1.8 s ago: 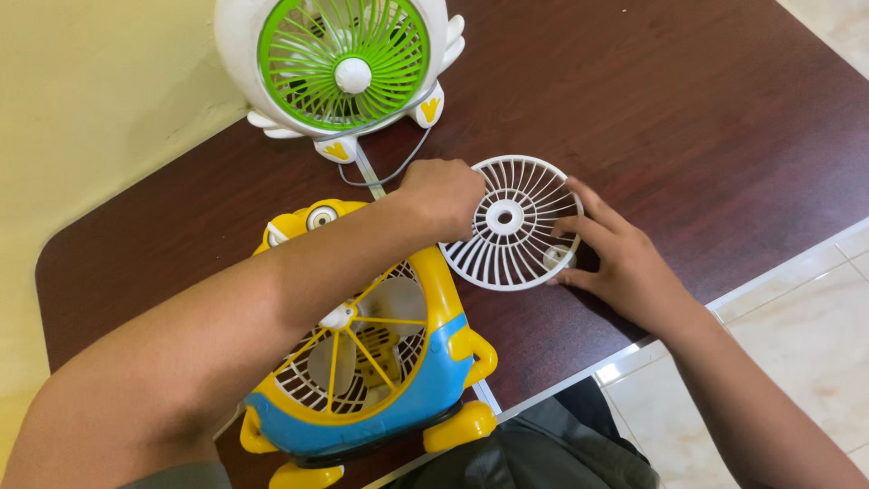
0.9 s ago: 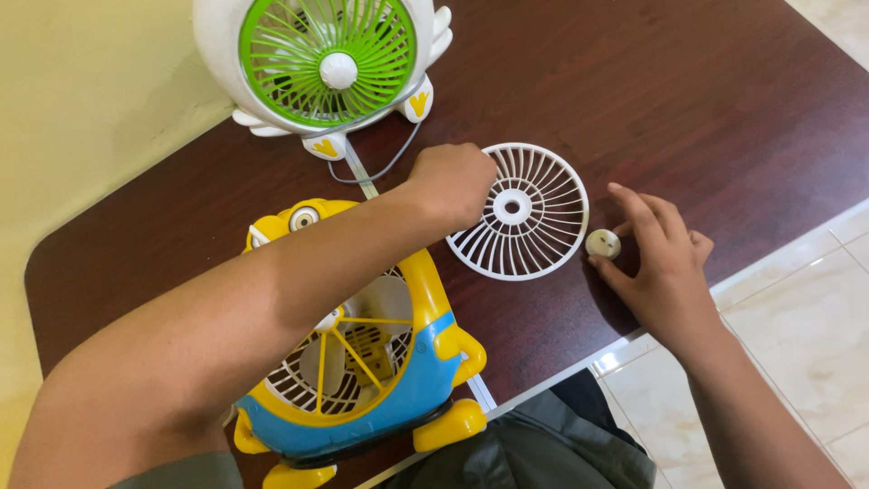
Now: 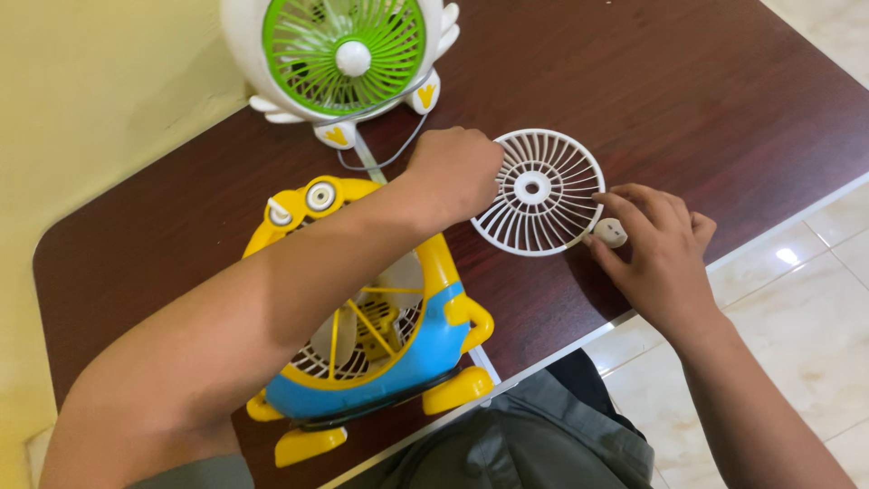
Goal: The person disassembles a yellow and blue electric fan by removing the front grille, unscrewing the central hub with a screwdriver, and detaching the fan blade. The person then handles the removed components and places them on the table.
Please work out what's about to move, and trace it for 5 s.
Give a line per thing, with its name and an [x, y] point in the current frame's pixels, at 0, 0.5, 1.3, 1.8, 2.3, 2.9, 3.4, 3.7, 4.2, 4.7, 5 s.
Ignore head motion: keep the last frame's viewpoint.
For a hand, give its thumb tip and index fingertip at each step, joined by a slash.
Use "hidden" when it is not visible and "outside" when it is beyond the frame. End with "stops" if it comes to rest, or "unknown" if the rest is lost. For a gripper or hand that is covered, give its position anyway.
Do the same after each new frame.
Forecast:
yellow and blue fan: [360, 319] [356, 314] [342, 314] [339, 303] [344, 297] [365, 302] stops
red and black screwdriver: hidden hidden [182, 439] [182, 439] [182, 439] [182, 439] [182, 439] [182, 439] [182, 439] [164, 431] [143, 453]
left hand: [483, 182]/[479, 175] [401, 235]/[393, 208] [290, 324]/[247, 284] [292, 321]/[249, 280] [273, 328]/[240, 285] [207, 408]/[179, 373] outside/[125, 479] outside [178, 480]/[119, 466] [149, 477]/[112, 473] outside
right hand: [591, 243]/[601, 197] [502, 265]/[494, 231] [409, 294]/[388, 259] [400, 284]/[384, 256] [400, 281]/[378, 252] [365, 416]/[337, 400] outside outside outside outside/[167, 484] outside/[170, 482]

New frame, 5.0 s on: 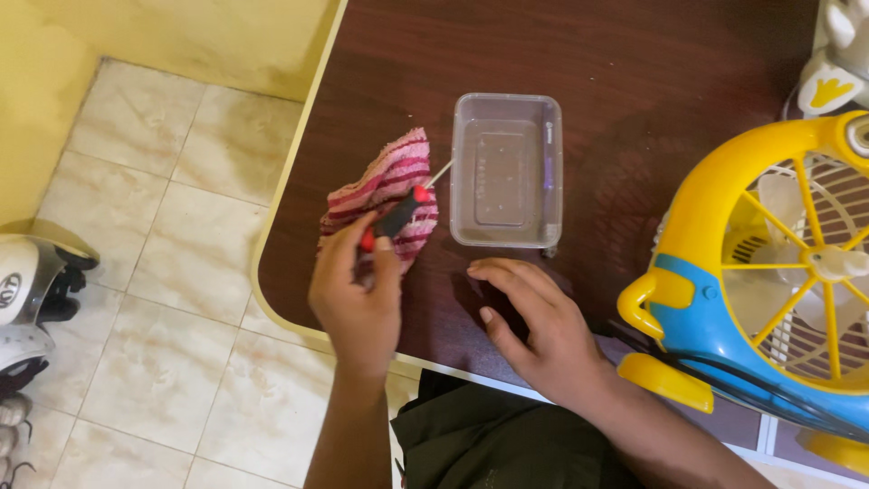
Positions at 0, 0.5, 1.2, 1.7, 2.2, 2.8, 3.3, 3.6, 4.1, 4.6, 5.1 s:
red and black screwdriver: [403, 211] [405, 265] [537, 241] [744, 127] outside outside outside outside outside outside outside
left hand: [383, 240]/[373, 217] [330, 267]/[372, 247] [552, 245]/[543, 202] [842, 138]/[809, 67] outside outside outside outside outside outside outside
right hand: [485, 315]/[478, 273] [502, 333]/[491, 312] outside/[765, 485] outside outside outside outside outside outside outside outside

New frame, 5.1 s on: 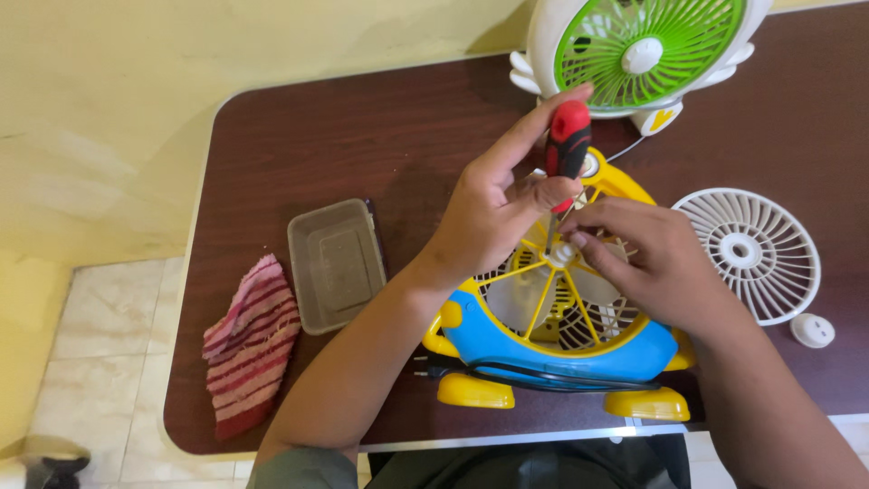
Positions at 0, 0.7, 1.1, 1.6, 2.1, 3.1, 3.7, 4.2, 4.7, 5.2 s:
red and black screwdriver: [566, 156] [558, 161] [576, 166] [567, 167] [588, 172] [581, 170] [586, 167] [588, 171] [585, 169] [577, 170]
left hand: [572, 189]/[566, 109] [567, 187]/[563, 115] [569, 183]/[585, 141] [575, 217]/[583, 134] [574, 206]/[581, 146] [558, 197]/[573, 143] [574, 210]/[577, 153] [575, 213]/[573, 154] [579, 219]/[573, 159] [578, 221]/[569, 158]
right hand: [575, 243]/[566, 226] [601, 146]/[584, 138] [564, 176]/[587, 98] [571, 187]/[576, 122] [604, 159]/[581, 131] [602, 163]/[609, 116] [567, 181]/[588, 110] [561, 187]/[591, 122] [567, 183]/[592, 120] [569, 184]/[599, 112]

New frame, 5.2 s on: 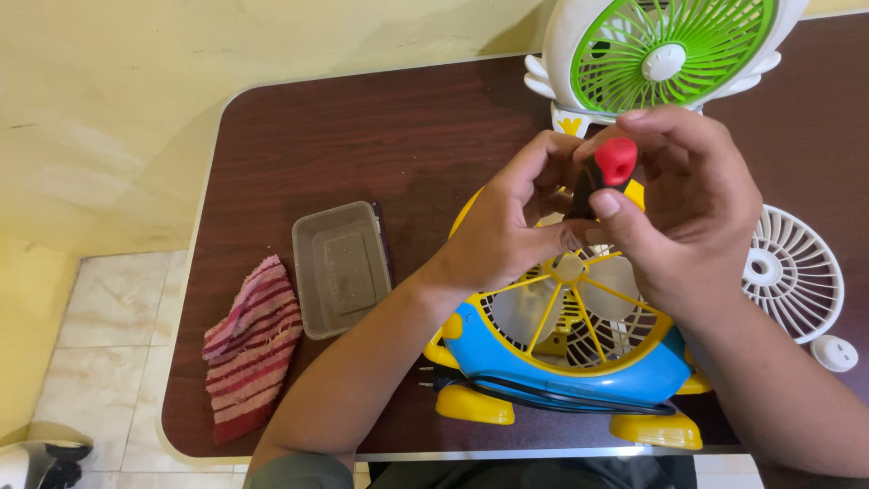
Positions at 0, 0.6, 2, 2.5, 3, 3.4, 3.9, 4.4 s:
red and black screwdriver: [603, 181] [611, 181] [577, 151] [619, 131] [642, 147] [643, 159] [663, 179] [671, 208]
left hand: [601, 233]/[594, 168] [594, 226]/[595, 159] [593, 195]/[587, 140] [637, 173]/[629, 101] [655, 186]/[649, 129] [660, 208]/[647, 143] [654, 204]/[681, 176] [663, 254]/[655, 207]
right hand: [595, 195]/[631, 122] [625, 189]/[619, 128] [638, 154]/[620, 148] [645, 208]/[631, 198] [650, 207]/[641, 196] [655, 212]/[642, 197] [632, 217]/[629, 213] [675, 142]/[657, 139]

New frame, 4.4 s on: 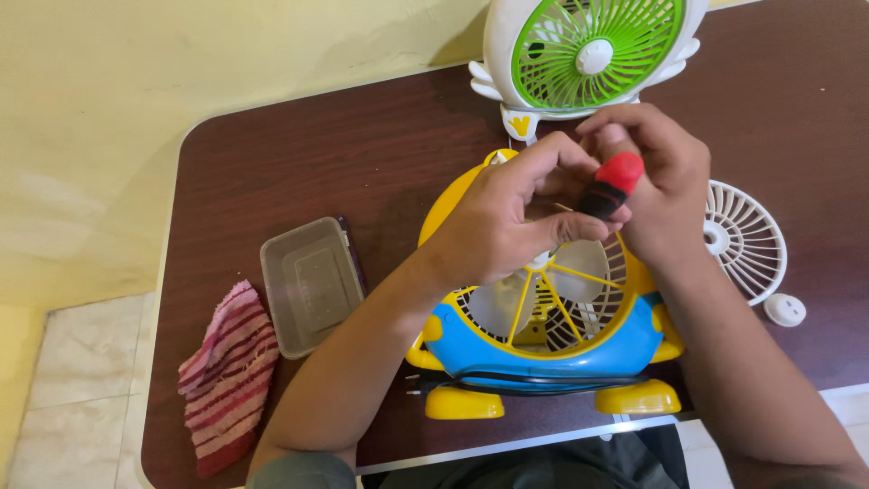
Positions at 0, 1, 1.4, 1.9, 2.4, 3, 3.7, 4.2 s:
red and black screwdriver: [607, 190] [620, 191] [616, 187] [632, 196] [625, 196] [625, 192] [624, 190] [620, 181]
left hand: [604, 233]/[594, 191] [610, 238]/[606, 186] [619, 253]/[609, 181] [611, 247]/[610, 192] [608, 241]/[603, 192] [612, 249]/[606, 199] [603, 239]/[594, 195] [608, 251]/[613, 214]
right hand: [608, 131]/[594, 129] [638, 199]/[616, 158] [613, 212]/[645, 134] [615, 227]/[627, 152] [625, 230]/[623, 150] [624, 226]/[640, 144] [611, 226]/[628, 153] [627, 200]/[653, 125]

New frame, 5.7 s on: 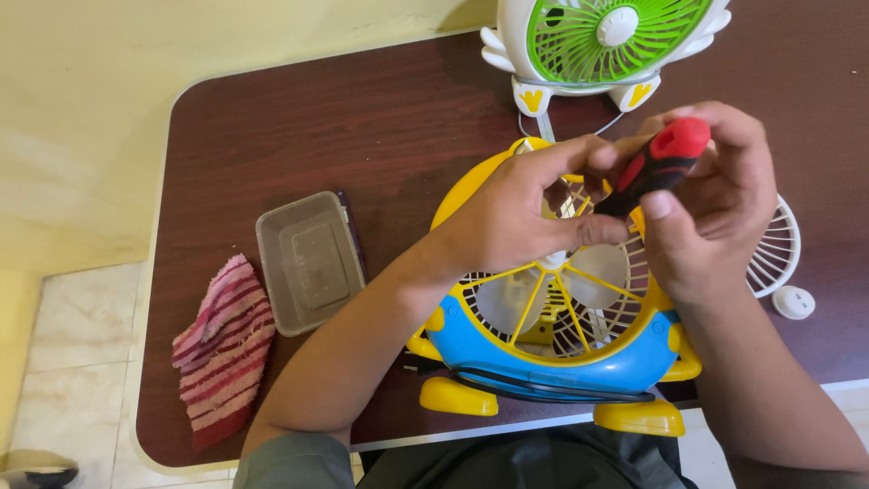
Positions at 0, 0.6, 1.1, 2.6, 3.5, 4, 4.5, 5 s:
red and black screwdriver: [648, 171] [647, 169] [650, 172] [640, 178] [570, 87] [463, 168] [453, 215] [456, 219]
small white hub spindle: [553, 258] [553, 258] [553, 258] [553, 258] [553, 258] [558, 245] [552, 241] [558, 234]
left hand: [626, 241]/[624, 184] [623, 228]/[636, 179] [616, 234]/[629, 195] [620, 256]/[626, 182] [577, 136]/[573, 103] [467, 208]/[457, 189] [456, 251]/[437, 230] [459, 254]/[440, 232]
right hand: [646, 192]/[680, 123] [670, 199]/[664, 130] [664, 202]/[663, 126] [669, 231]/[665, 122] [569, 221]/[577, 205] [567, 264]/[567, 233] [563, 260]/[563, 234] [575, 250]/[569, 226]

